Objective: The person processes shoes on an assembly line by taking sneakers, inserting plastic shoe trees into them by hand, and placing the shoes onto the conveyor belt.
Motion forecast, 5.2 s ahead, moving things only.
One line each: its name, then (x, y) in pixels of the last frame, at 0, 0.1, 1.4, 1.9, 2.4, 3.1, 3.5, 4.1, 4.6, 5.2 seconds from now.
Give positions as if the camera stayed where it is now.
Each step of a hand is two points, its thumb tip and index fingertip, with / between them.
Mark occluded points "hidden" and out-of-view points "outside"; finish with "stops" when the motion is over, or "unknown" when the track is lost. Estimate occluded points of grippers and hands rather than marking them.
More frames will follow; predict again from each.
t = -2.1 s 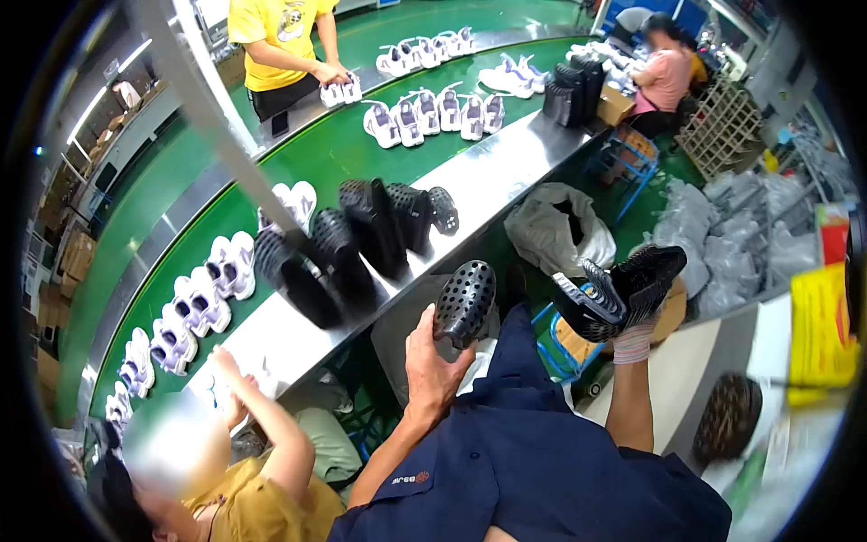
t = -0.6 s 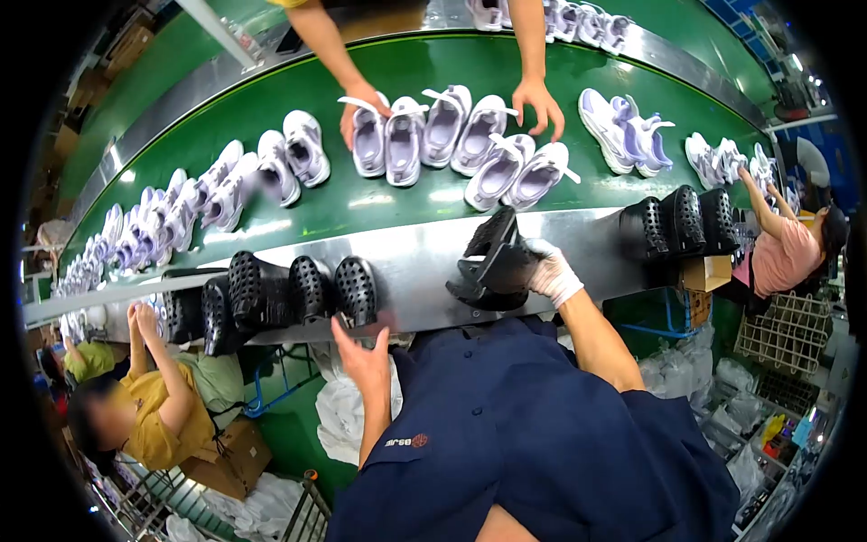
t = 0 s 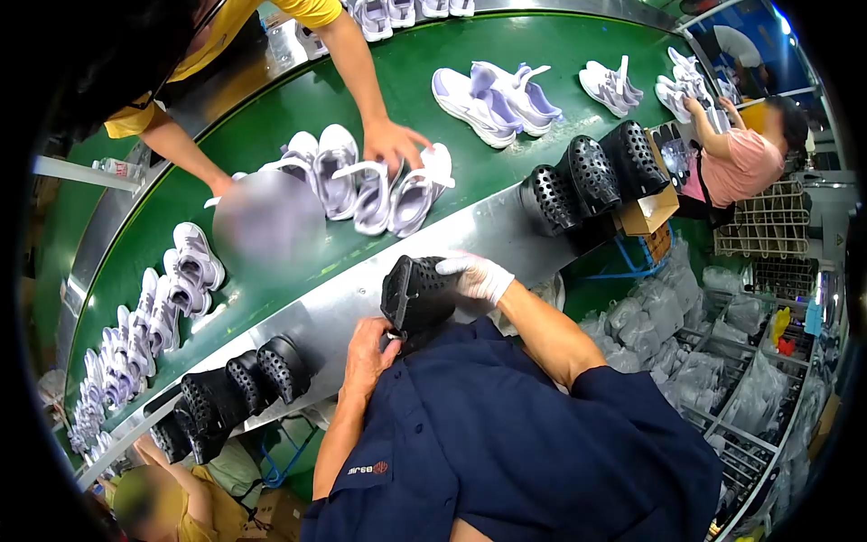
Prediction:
stack of black shoe trees: (420, 294) (420, 286) (518, 231) (536, 233) stops
small white sneaker: (146, 529) (146, 529) (146, 529) (364, 162) (371, 255) (388, 286) stops
small white sneaker: outside outside outside (407, 153) (422, 239) (447, 240) (447, 240) (447, 240) (447, 240) (445, 270)
black perforated shoe tree: hidden hidden hidden hidden hidden (544, 233) (504, 267) (484, 277) (485, 281) (455, 268)
left hand: (396, 342)/(391, 326) (392, 327)/(382, 316) (502, 281)/(497, 244) (427, 207)/(413, 180) (429, 291)/(411, 286) (508, 277)/(502, 254) (487, 226)/(492, 217) (440, 240)/(464, 237) (440, 248)/(440, 244) (446, 260)/(451, 255)
right hand: (439, 269)/(414, 262) (445, 262)/(423, 249) (531, 248)/(542, 240) (531, 270)/(557, 245) (522, 269)/(554, 245) (544, 265)/(560, 249) (544, 276)/(525, 277) (511, 278)/(492, 297) (516, 275)/(501, 293) (461, 283)/(467, 275)

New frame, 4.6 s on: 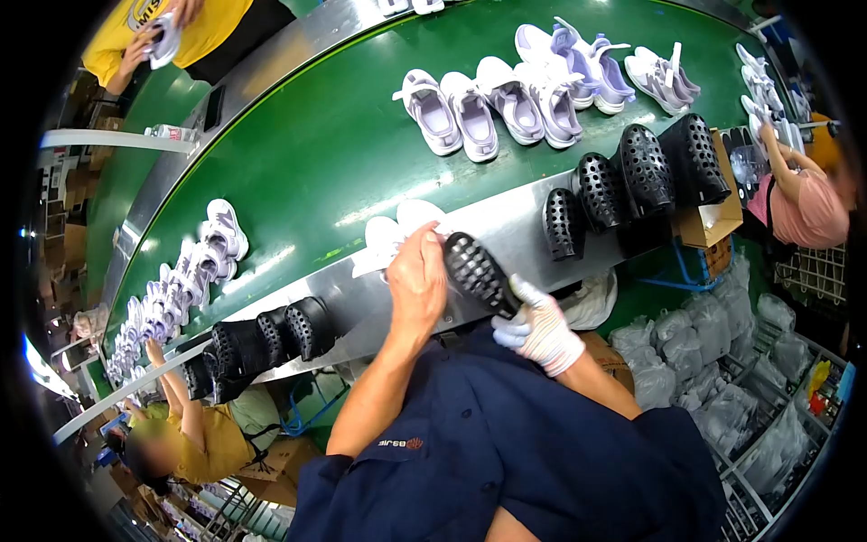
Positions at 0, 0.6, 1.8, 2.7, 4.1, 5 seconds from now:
small white sneaker: (383, 247) (383, 247) (383, 247) (383, 247) (384, 288) (368, 284)
small white sneaker: (421, 221) (443, 256) (441, 225) (448, 243) (448, 243) (456, 236)
black perforated shoe tree: (480, 275) (464, 252) (472, 234) hidden hidden hidden
black perforated shoe tree: hidden hidden hidden (374, 339) (409, 274) hidden
left hand: (428, 236)/(435, 230) (453, 244)/(460, 239) (462, 251)/(438, 223) (359, 347)/(342, 330) (399, 269)/(398, 270) (437, 319)/(426, 292)
right hand: (515, 274)/(495, 292) (469, 269)/(477, 261) (469, 242)/(483, 236) (378, 344)/(372, 338) (415, 287)/(419, 278) (497, 242)/(507, 231)

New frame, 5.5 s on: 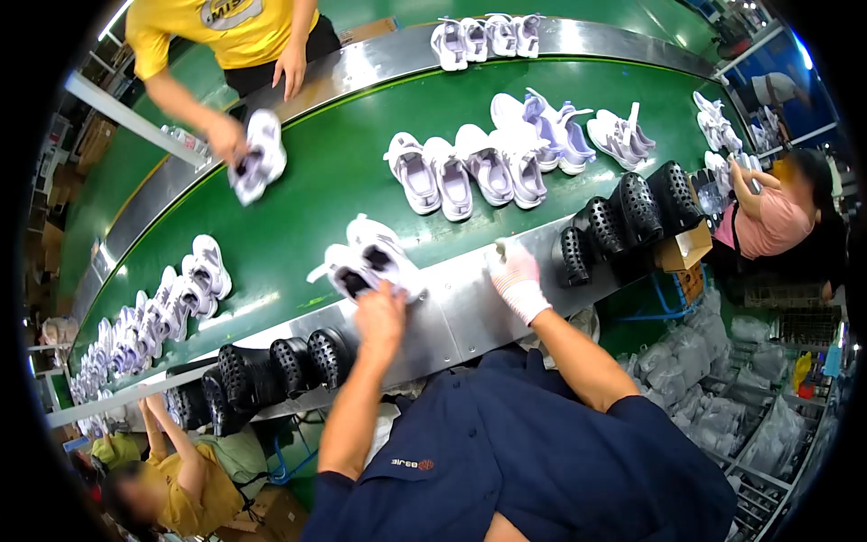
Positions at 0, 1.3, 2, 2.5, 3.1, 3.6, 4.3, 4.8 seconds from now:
small white sneaker: (347, 275) (226, 262) stops
small white sneaker: (385, 255) (240, 247) stops
small white sneaker: (412, 172) (412, 280) (429, 299) (429, 299) (429, 299) (429, 299) (441, 284) (444, 279)
small white sneaker: (448, 178) (449, 260) (473, 266) (473, 266) (463, 280) (476, 259) (487, 268) (499, 263)
black perforated shoe tree: hidden hidden (588, 258) (525, 306) (483, 278) (488, 274) hidden hidden
left hand: (402, 296)/(387, 292) (458, 329)/(446, 306) (499, 336)/(499, 318) (524, 276)/(517, 255) (459, 271)/(460, 269) (481, 284)/(452, 251) (474, 325)/(454, 313) (355, 380)/(335, 384)
right hand: (484, 257)/(496, 244) (567, 286)/(586, 268) (584, 279)/(604, 269) (543, 320)/(545, 306) (490, 295)/(500, 291) (495, 283)/(503, 270) (498, 289)/(510, 281) (458, 333)/(469, 326)

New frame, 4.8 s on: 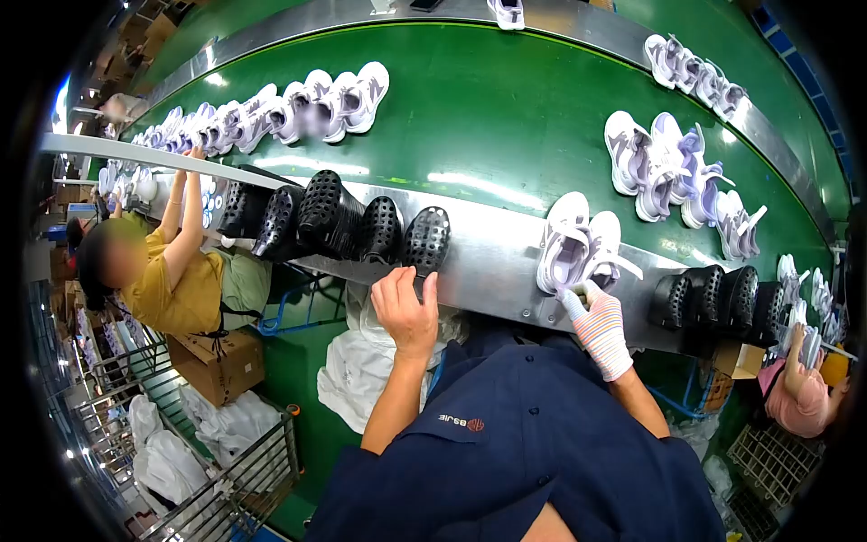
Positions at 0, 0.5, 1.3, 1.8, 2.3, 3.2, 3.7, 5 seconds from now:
small white sneaker: (564, 243) (564, 243) (578, 240) (571, 238) (579, 232) (531, 115) (553, 101) (553, 101)
small white sneaker: (600, 252) (600, 252) (600, 252) (600, 252) (600, 252) (523, 134) (497, 122) (497, 122)
small white sneaker: (626, 152) (626, 152) (626, 152) (626, 152) (626, 152) (626, 152) (619, 146) (600, 246)
small white sneaker: (656, 180) (656, 180) (656, 180) (656, 180) (656, 180) (656, 180) (659, 176) (745, 315)
white and lavender sneaker: (675, 153) (675, 153) (675, 153) (675, 153) (675, 153) (675, 153) (702, 154) (689, 147)
black perforated shoe tree: (427, 244) (548, 307) (586, 261) (569, 253) hidden hidden hidden hidden
left hand: (431, 278)/(411, 269) (567, 279)/(567, 266) (576, 256)/(575, 251) (563, 247)/(559, 240) (548, 285)/(555, 252) (534, 174)/(528, 152) (637, 218)/(642, 190) (657, 337)/(691, 301)
right hand: (561, 293)/(569, 293) (554, 318)/(536, 309) (583, 276)/(587, 278) (568, 260)/(571, 252) (566, 248)/(573, 259) (680, 212)/(695, 194) (698, 184)/(697, 186) (678, 353)/(700, 337)

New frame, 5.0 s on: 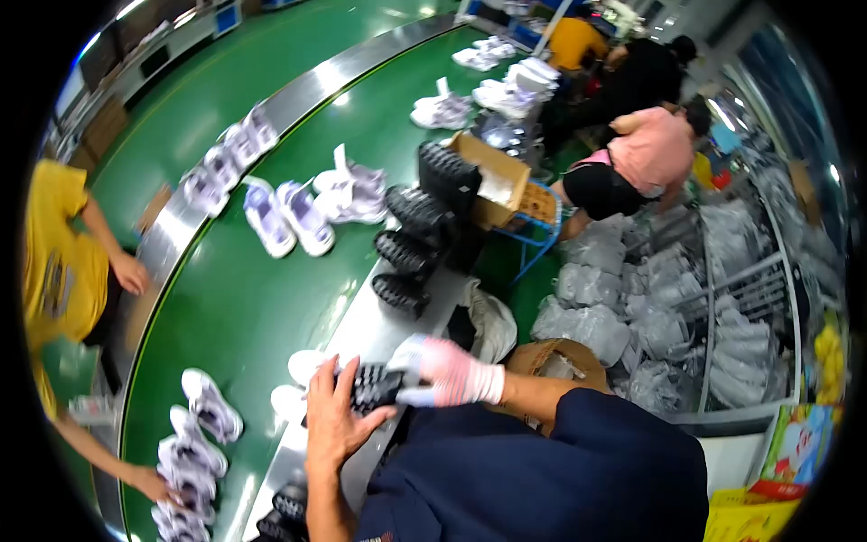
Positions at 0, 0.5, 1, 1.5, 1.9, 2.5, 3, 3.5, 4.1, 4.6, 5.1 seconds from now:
small white sneaker: (291, 402) (291, 402) (291, 402) (291, 402) (291, 402) (291, 402) (291, 402) (291, 402) (319, 411) (314, 410) (317, 399)
small white sneaker: (312, 369) (312, 369) (326, 381) (337, 357) (337, 358) (329, 372) stops
black perforated shoe tree: (375, 386) (400, 423) (368, 379) (366, 362) (370, 360) hidden hidden hidden hidden hidden hidden
black perforated shoe tree: hidden hidden hidden hidden hidden (282, 506) (303, 470) (364, 448) (340, 402) (329, 411) hidden
left hand: (388, 397)/(355, 355) (405, 444)/(392, 420) (350, 372)/(346, 370) (369, 378)/(326, 350) (364, 389)/(330, 376) (310, 509)/(303, 513) (334, 492)/(313, 500) (327, 425)/(329, 424) (324, 409)/(323, 405) (314, 412)/(309, 408) (338, 432)/(304, 418)
right hand: (410, 381)/(401, 348) (421, 441)/(428, 418) (386, 389)/(398, 376) (373, 368)/(375, 343) (375, 359)/(378, 351) (375, 384)/(377, 372) (318, 479)/(317, 473) (375, 467)/(386, 435) (349, 406)/(355, 398) (330, 418)/(331, 409) (340, 408)/(343, 397)

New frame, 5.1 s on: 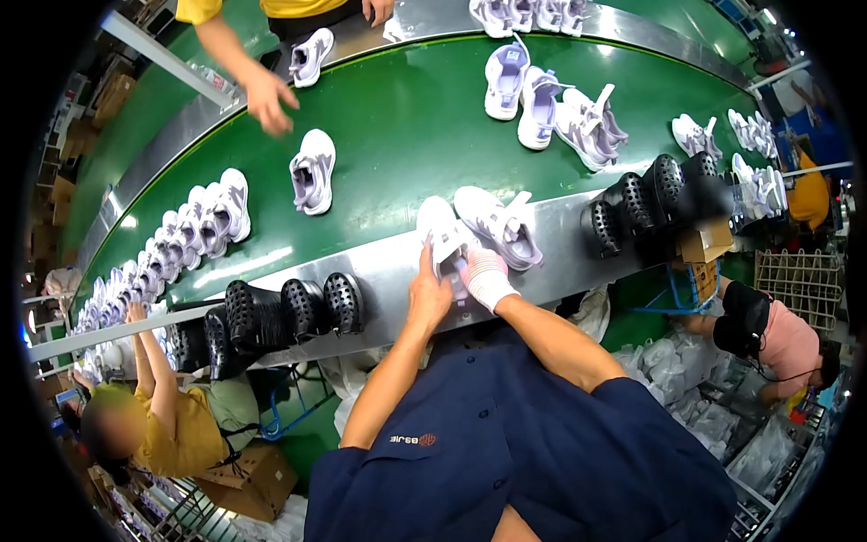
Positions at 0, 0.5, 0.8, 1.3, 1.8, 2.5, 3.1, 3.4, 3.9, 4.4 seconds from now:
small white sneaker: (443, 241) (416, 242) (352, 171) (340, 171) stops
small white sneaker: (499, 226) (456, 233) (394, 155) (376, 139) stops
white and lavender sneaker: (505, 80) (505, 80) (505, 80) (505, 80) (499, 77) (456, 245) (451, 236) stops
white and lavender sneaker: (538, 107) (538, 107) (538, 107) (538, 107) (528, 95) (504, 242) (504, 242) (500, 243) (511, 244) (519, 245)
black perforated shoe tree: hidden hidden hidden hidden hidden hidden (600, 229) (527, 284) (536, 264) (614, 229)
left hand: (444, 281)/(426, 244) (477, 299)/(463, 272) (402, 198)/(388, 183) (434, 227)/(430, 219) (460, 261)/(456, 251) (454, 262)/(434, 218) (519, 260)/(518, 231) (494, 243)/(480, 208) (512, 249)/(502, 239) (514, 254)/(508, 224)
right hand: (460, 264)/(468, 258) (474, 270)/(480, 267) (566, 150)/(579, 141) (594, 129)/(603, 131) (491, 113)/(501, 99) (534, 275)/(545, 255) (606, 263)/(625, 248) (544, 299)/(557, 292) (545, 283)/(559, 278) (611, 250)/(629, 244)

